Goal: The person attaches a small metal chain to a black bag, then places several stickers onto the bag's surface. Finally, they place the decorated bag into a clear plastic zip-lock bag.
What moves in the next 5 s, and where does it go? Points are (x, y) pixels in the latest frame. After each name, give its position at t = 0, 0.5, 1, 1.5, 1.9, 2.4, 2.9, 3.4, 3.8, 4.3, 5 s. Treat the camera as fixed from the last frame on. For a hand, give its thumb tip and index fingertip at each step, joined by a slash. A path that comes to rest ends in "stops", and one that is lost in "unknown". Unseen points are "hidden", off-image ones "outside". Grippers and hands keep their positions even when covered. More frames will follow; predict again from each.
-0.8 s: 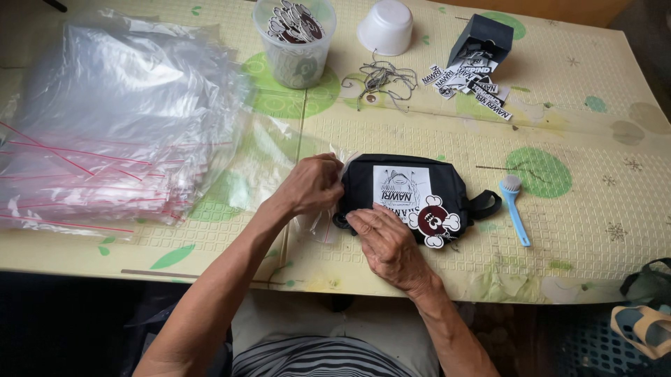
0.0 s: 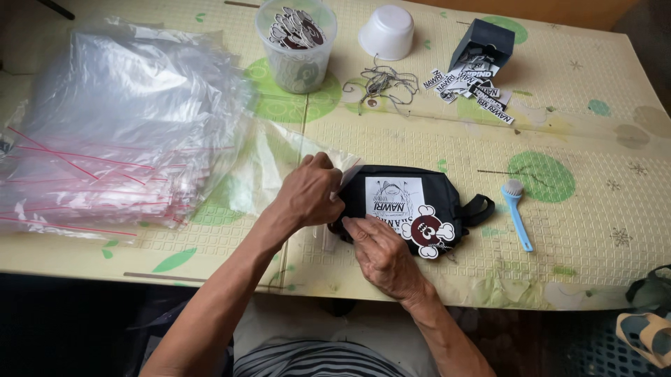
black zip pouch: (398, 205) (399, 206) (393, 204) (375, 202) (372, 201) (366, 197) (367, 201) (357, 200) (342, 197) (376, 188) (374, 186)
clear zip-lock bag: (285, 173) (283, 173) (281, 172) (273, 179) (272, 176) (269, 175) (272, 173) (270, 175) (264, 179) (284, 154) (296, 157)
white printed thank-you sticker: (395, 201) (393, 201) (387, 199) (370, 198) (370, 198) (365, 194) (363, 196) (350, 195) (341, 192) (378, 183) (377, 182)
skull and crossbones sticker: (427, 230) (426, 229) (417, 230) (400, 224) (405, 219) (400, 215) (401, 219) (375, 221) (368, 219) (404, 210) (402, 210)
left hand: (335, 201)/(334, 194) (335, 210)/(337, 201) (332, 203)/(334, 199) (337, 205)/(334, 198) (321, 230)/(328, 151) (325, 257)/(336, 162) (331, 260)/(335, 159) (340, 257)/(337, 161) (335, 149)/(332, 131) (350, 155)/(350, 134) (323, 200)/(322, 195)
right hand: (354, 240)/(341, 223) (352, 234)/(339, 226) (343, 239)/(337, 226) (339, 238)/(328, 237) (348, 250)/(352, 230) (342, 230)/(341, 230) (429, 194)/(446, 188) (400, 197)/(408, 181) (395, 194)/(402, 174) (433, 187)/(439, 172) (432, 184)/(431, 177)

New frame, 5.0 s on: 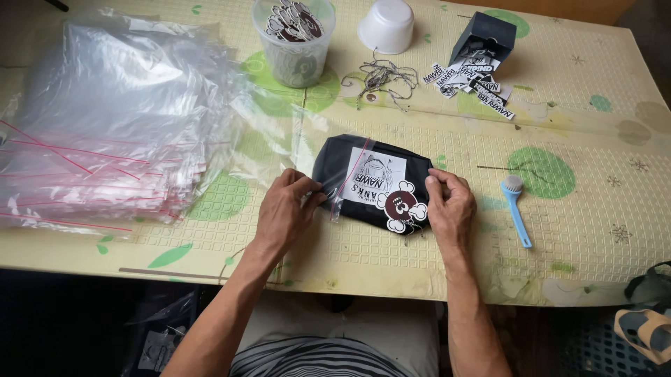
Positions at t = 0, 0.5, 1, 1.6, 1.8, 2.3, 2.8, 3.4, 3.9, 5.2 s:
black zip pouch: (372, 182) (373, 184) (354, 178) (353, 178) (353, 178) (353, 180) (353, 180) (352, 180) (323, 174) (301, 165)
clear zip-lock bag: (294, 152) (293, 161) (285, 166) (283, 161) (283, 161) (283, 160) (283, 160) (281, 161) (282, 166) (294, 163)
white printed thank-you sticker: (375, 178) (372, 177) (354, 171) (362, 171) (363, 171) (367, 173) (370, 171) (361, 173) (313, 159) (303, 158)
skull and crossbones sticker: (401, 206) (397, 206) (376, 200) (372, 199) (372, 199) (374, 199) (374, 198) (372, 199) (344, 201) (323, 189)
left hand: (320, 196)/(320, 191) (350, 206)/(336, 200) (345, 198)/(335, 200) (349, 157)/(344, 156) (351, 156)/(346, 155) (364, 148)/(347, 148) (352, 151)/(355, 146) (344, 167)/(351, 153) (346, 173)/(351, 157) (412, 175)/(406, 174)
right hand: (431, 181)/(430, 173) (412, 232)/(426, 189) (392, 221)/(405, 184) (378, 217)/(372, 198) (379, 218)/(373, 199) (378, 219)/(374, 199) (379, 218)/(375, 198) (377, 217)/(375, 197) (350, 210)/(350, 191) (412, 165)/(386, 161)

